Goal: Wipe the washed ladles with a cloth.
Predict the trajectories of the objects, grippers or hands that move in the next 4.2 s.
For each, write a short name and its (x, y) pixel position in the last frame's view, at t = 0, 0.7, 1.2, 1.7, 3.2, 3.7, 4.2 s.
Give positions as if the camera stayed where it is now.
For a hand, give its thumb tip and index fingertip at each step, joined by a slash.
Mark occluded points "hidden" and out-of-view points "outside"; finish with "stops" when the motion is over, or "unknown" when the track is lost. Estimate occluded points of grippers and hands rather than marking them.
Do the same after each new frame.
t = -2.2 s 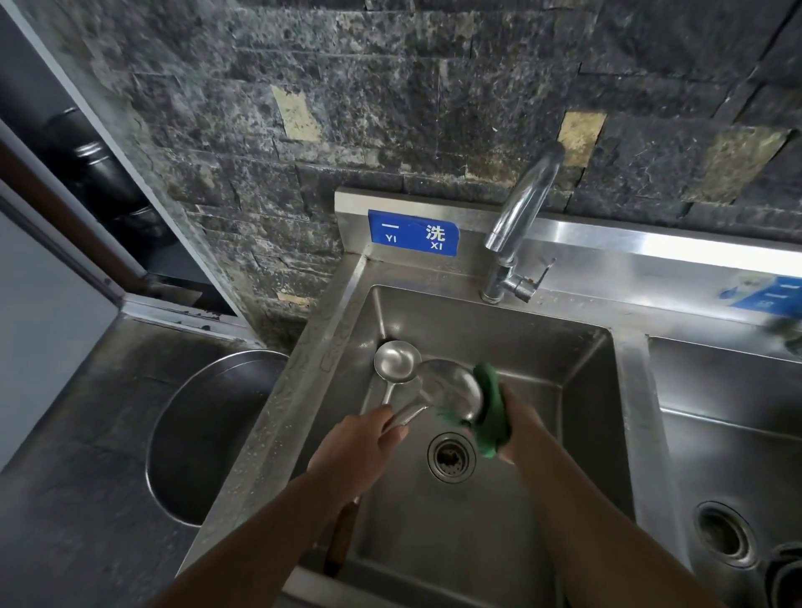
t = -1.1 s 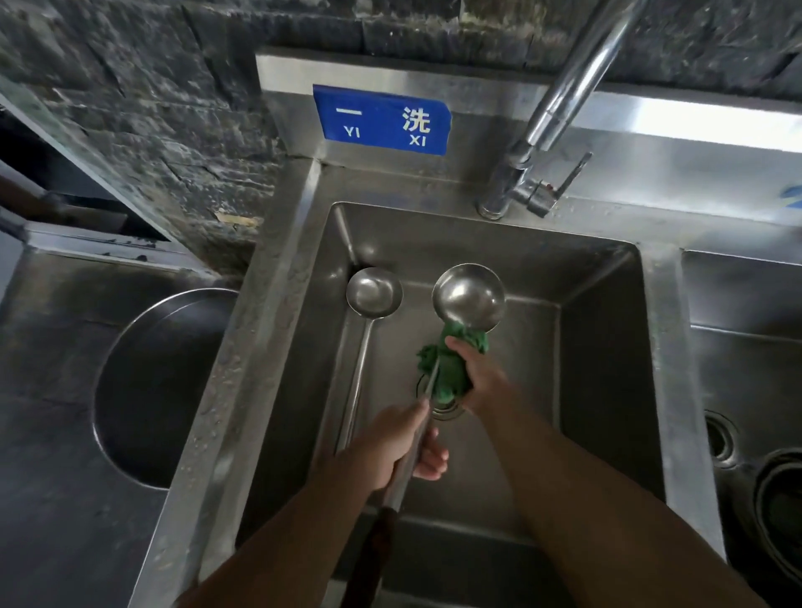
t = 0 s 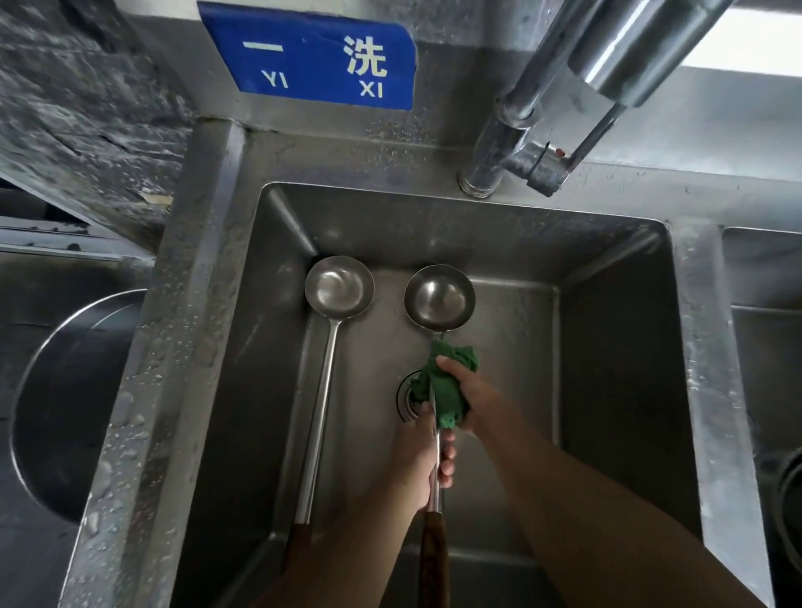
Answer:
green cloth: (444, 384) (451, 391) (552, 423) (720, 482) (706, 442) (724, 474) (724, 474)
left hand: (428, 404)/(454, 439) (425, 407)/(446, 437) (560, 434)/(542, 414) (685, 405)/(675, 407) (660, 444)/(640, 425) (575, 437)/(569, 423) (328, 467)/(300, 419)
right hand: (429, 362)/(430, 374) (434, 362)/(447, 370) (561, 396)/(536, 397) outside/(683, 437) (743, 425)/(735, 436) (730, 409)/(712, 395) (357, 424)/(371, 404)

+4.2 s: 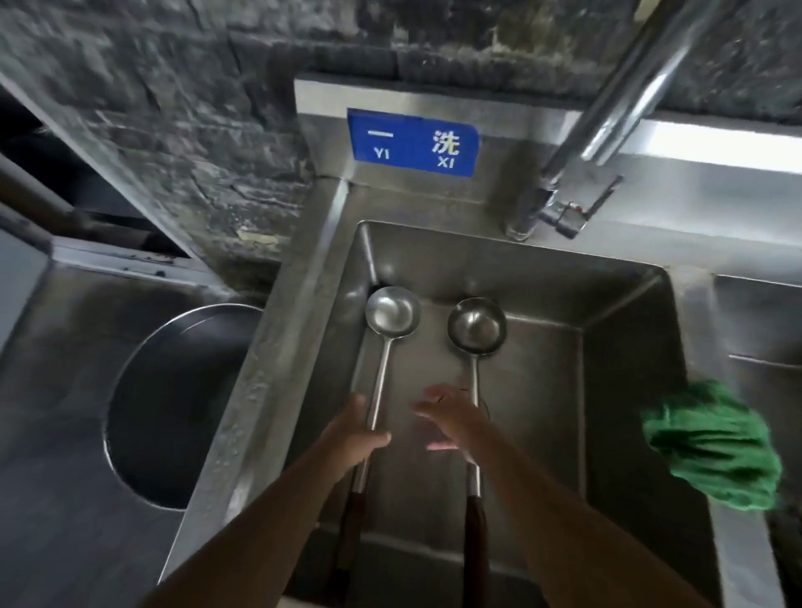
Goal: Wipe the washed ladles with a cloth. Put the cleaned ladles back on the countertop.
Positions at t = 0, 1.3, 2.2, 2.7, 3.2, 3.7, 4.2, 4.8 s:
steel ladle with light wooden handle: (372, 420) (531, 568) hidden hidden hidden hidden hidden hidden
left hand: (388, 438)/(364, 402) outside/(550, 598) unknown
right hand: (411, 408)/(421, 396) (534, 503)/(533, 504) unknown

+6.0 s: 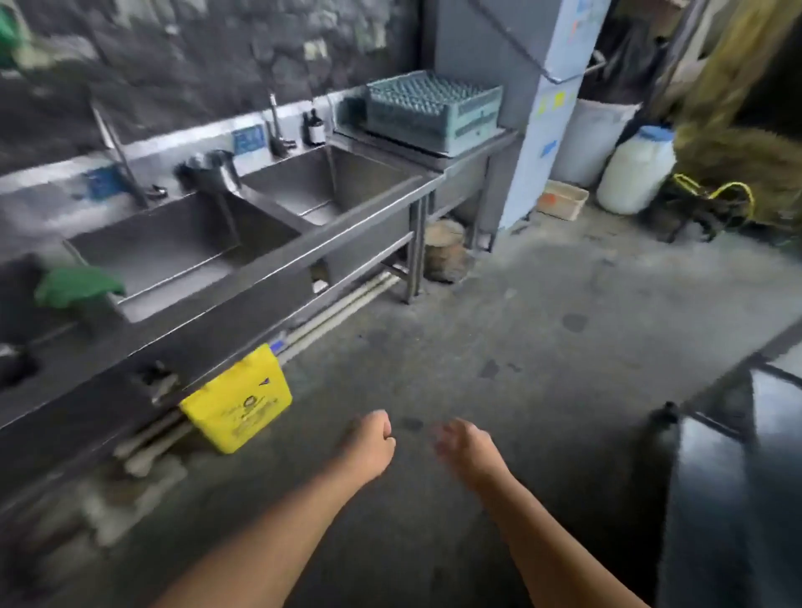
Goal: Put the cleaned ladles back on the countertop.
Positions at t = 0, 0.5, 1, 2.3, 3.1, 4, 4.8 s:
steel ladle with dark wooden handle: hidden outside outside outside outside (218, 417) outside
left hand: (385, 442)/(381, 441) (154, 428)/(155, 435) (22, 419)/(21, 421) outside outside (185, 477)/(191, 456) outside
right hand: (435, 448)/(439, 444) (211, 392)/(213, 389) (68, 376)/(77, 373) outside outside (228, 420)/(229, 406) outside

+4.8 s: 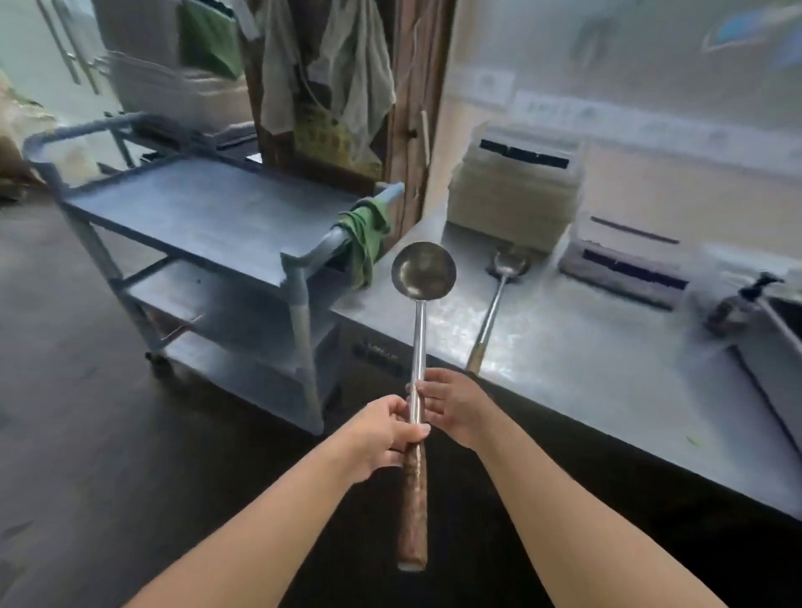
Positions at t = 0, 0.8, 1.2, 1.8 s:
steel ladle with dark wooden handle: (417, 391) (583, 301) stops
left hand: (432, 427)/(427, 414) (571, 349)/(563, 345) (570, 353)/(561, 348) (560, 364)/(555, 351)
right hand: (411, 387)/(411, 376) (562, 332)/(559, 331) (562, 336)/(564, 334) (556, 343)/(565, 343)

